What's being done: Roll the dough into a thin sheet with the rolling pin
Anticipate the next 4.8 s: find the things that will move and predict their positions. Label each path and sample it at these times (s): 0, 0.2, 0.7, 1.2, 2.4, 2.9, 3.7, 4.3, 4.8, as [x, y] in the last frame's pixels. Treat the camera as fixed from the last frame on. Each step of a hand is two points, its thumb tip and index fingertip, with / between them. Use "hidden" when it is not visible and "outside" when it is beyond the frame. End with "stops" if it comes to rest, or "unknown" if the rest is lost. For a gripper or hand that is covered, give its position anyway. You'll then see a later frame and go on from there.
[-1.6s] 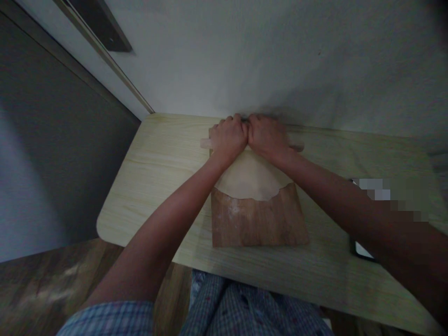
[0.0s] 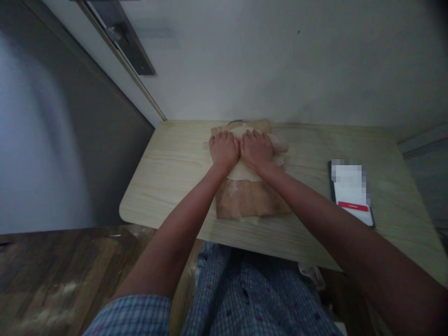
wooden rolling pin: [246, 147] [245, 150] [245, 148] [246, 143] [245, 152] [245, 159] [246, 174] [237, 161] [229, 155]
left hand: [236, 138]/[233, 138] [235, 147]/[232, 142] [231, 138]/[226, 134] [237, 135]/[234, 119] [242, 141]/[236, 131] [238, 153]/[236, 143] [237, 185]/[236, 171] [212, 161]/[204, 164] [205, 148]/[206, 154]
right hand: [241, 140]/[243, 137] [241, 148]/[242, 139] [248, 139]/[250, 134] [250, 129]/[256, 122] [253, 142]/[253, 138] [252, 156]/[251, 146] [258, 185]/[254, 172] [256, 163]/[256, 160] [230, 140]/[233, 143]

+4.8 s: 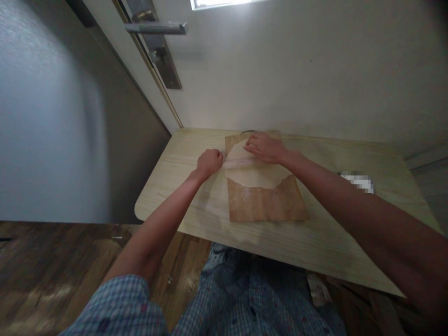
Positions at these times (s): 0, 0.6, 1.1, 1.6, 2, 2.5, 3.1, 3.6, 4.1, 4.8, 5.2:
wooden rolling pin: [242, 162] [240, 168] [240, 171] [240, 177] [240, 182] [241, 188] [244, 181] [244, 166] [243, 165] [244, 171] [244, 174]
left hand: [220, 154]/[219, 160] [221, 156]/[219, 161] [221, 164]/[219, 167] [222, 175]/[220, 179] [223, 186]/[221, 183] [225, 197]/[221, 186] [220, 189]/[221, 182] [232, 166]/[227, 160] [225, 140]/[221, 145] [230, 158]/[224, 146] [227, 166]/[227, 155]
right hand: [245, 148]/[246, 151] [242, 151]/[243, 145] [242, 161]/[243, 151] [247, 170]/[245, 160] [248, 179]/[244, 170] [246, 192]/[245, 178] [261, 184]/[251, 178] [256, 157]/[254, 151] [254, 148]/[253, 139] [254, 160]/[251, 148] [256, 164]/[252, 154]

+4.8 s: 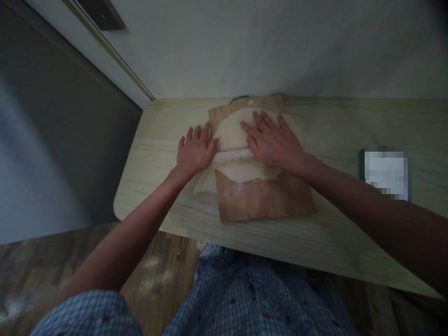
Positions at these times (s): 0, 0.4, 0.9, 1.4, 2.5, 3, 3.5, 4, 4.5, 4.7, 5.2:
wooden rolling pin: [235, 155] [236, 160] [238, 169] [240, 180] [266, 140] [268, 146] [269, 140] [269, 142] [269, 150] [269, 153] [270, 164]
left hand: [216, 139]/[207, 123] [212, 151]/[211, 135] [216, 168]/[208, 147] [223, 189]/[210, 167] [225, 148]/[232, 145] [260, 114]/[255, 118] [262, 104]/[257, 115] [263, 109]/[257, 95] [262, 127]/[260, 114] [263, 133]/[258, 120] [264, 157]/[258, 140]
right hand: [247, 140]/[243, 123] [250, 146]/[245, 131] [255, 162]/[249, 148] [255, 182]/[252, 165] [304, 142]/[294, 138] [272, 121]/[268, 117] [263, 110]/[263, 111] [256, 119]/[256, 108] [260, 132]/[257, 121] [261, 138]/[260, 122] [268, 160]/[263, 146]

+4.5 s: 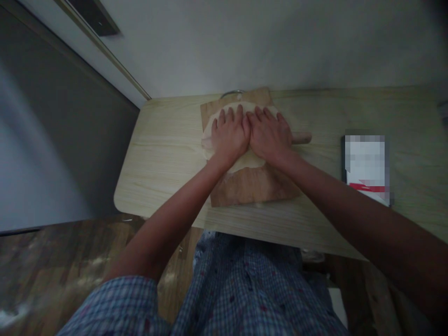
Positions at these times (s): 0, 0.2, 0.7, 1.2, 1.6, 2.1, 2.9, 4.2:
wooden rolling pin: [256, 141] [256, 143] [256, 153] [256, 166] [258, 181] [252, 152] [245, 135] [249, 152]
left hand: [247, 119]/[246, 107] [247, 124]/[245, 113] [249, 146]/[244, 131] [255, 174]/[247, 151] [253, 207]/[249, 182] [223, 161]/[230, 155] [230, 103]/[228, 113] [250, 146]/[239, 128]
right hand: [246, 124]/[244, 114] [246, 129]/[246, 114] [253, 148]/[249, 137] [255, 175]/[248, 154] [260, 204]/[248, 182] [273, 156]/[265, 151] [240, 101]/[243, 100] [250, 137]/[244, 125]

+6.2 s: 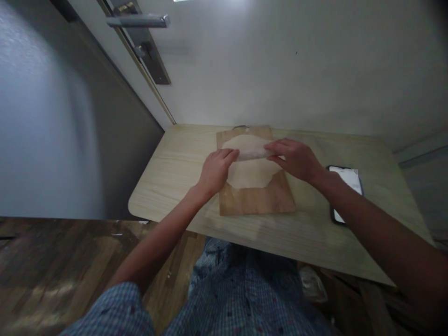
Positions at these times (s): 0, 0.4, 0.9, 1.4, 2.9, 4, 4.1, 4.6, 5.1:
wooden rolling pin: [253, 153] [252, 158] [251, 157] [252, 164] [253, 169] [252, 156] [252, 159] [251, 162] [252, 145]
left hand: [230, 165]/[239, 155] [244, 147]/[245, 143] [255, 133]/[249, 139] [252, 150]/[246, 145] [251, 165]/[248, 152] [249, 139]/[247, 139] [248, 147]/[247, 140] [246, 157]/[245, 147] [249, 121]/[246, 129]
right hand: [270, 158]/[262, 153] [260, 143]/[258, 142] [254, 131]/[254, 136] [259, 147]/[258, 148] [257, 166]/[254, 157] [253, 143]/[253, 146] [254, 149]/[252, 148] [252, 158]/[249, 150] [252, 125]/[253, 130]

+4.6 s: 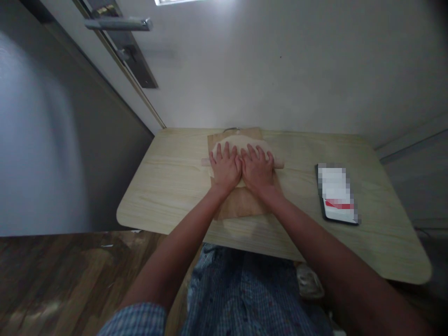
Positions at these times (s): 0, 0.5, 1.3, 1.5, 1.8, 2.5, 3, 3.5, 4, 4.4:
wooden rolling pin: [243, 163] [243, 146] [242, 153] [242, 159] [246, 177] [253, 189] [254, 190] [257, 225] [266, 186] [271, 174]
flat sheet of dough: [242, 161] [242, 161] [242, 161] [242, 161] [243, 159] [241, 156] [235, 137] [239, 163] [238, 165] [237, 167]
left hand: [238, 159]/[237, 148] [239, 123]/[237, 131] [237, 140]/[235, 145] [238, 156]/[234, 149] [226, 156]/[223, 150] [228, 152]/[230, 143] [232, 126]/[226, 122] [237, 186]/[244, 179] [248, 216]/[243, 192] [244, 209]/[241, 188]
right hand: [244, 160]/[240, 152] [242, 127]/[244, 132] [240, 142]/[242, 145] [242, 158]/[240, 155] [250, 178]/[242, 169] [260, 195]/[249, 185] [259, 195]/[248, 187] [271, 231]/[255, 223] [272, 192]/[264, 182] [276, 179]/[272, 169]

